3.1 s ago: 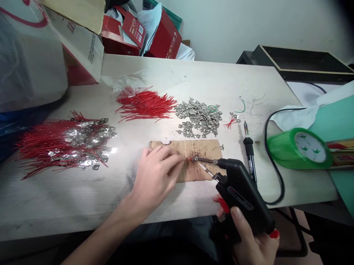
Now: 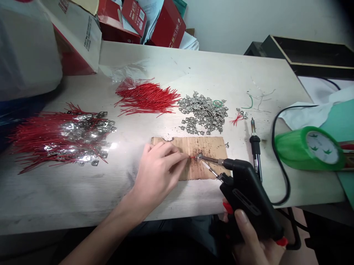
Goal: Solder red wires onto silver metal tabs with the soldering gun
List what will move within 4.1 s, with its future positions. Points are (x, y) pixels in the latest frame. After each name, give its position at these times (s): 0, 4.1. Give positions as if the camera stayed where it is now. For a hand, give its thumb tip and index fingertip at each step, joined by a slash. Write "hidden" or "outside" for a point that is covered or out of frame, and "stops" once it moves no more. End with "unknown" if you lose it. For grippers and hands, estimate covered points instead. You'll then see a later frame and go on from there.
left hand: (185, 159)/(189, 161) (190, 122)/(190, 127)

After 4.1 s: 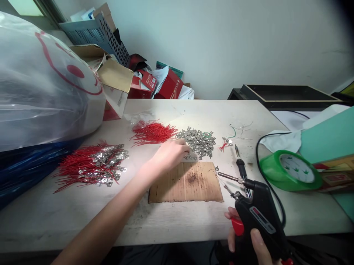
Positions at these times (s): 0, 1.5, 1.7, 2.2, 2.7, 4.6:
black soldering gun with red trigger: hidden (301, 210) (282, 202) (267, 204) (269, 205) (271, 203)
left hand: (185, 150)/(187, 154) (241, 241)/(225, 236) (190, 161)/(189, 160) (184, 151)/(185, 155) (183, 148)/(183, 151) (244, 260)/(239, 263)

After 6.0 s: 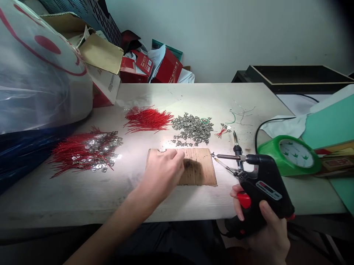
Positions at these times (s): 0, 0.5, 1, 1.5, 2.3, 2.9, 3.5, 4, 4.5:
left hand: (177, 160)/(177, 166) (189, 164)/(191, 164) (193, 159)/(194, 163) (191, 168)/(193, 165) (193, 163)/(193, 164) (197, 164)/(196, 165) (198, 164)/(197, 164) (194, 165)/(194, 164) (194, 165)/(193, 164)
right hand: (260, 196)/(242, 187) (260, 198)/(244, 188) (262, 198)/(244, 186) (264, 199)/(246, 189) (263, 200)/(246, 191) (263, 198)/(245, 191) (262, 198)/(243, 193) (263, 201)/(245, 191) (265, 204)/(246, 194)

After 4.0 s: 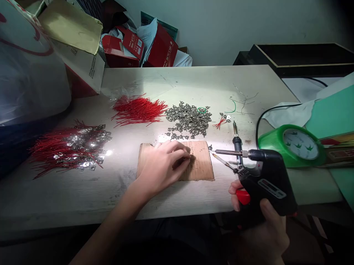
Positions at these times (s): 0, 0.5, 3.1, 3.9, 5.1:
left hand: (190, 160)/(189, 159) (190, 160)/(189, 159) (172, 133)/(176, 135) (175, 132)/(179, 134) (183, 163)/(190, 161)

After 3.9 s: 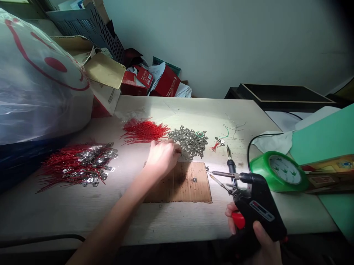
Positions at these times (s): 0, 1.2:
left hand: (177, 152)/(179, 155) (183, 182)/(190, 181)

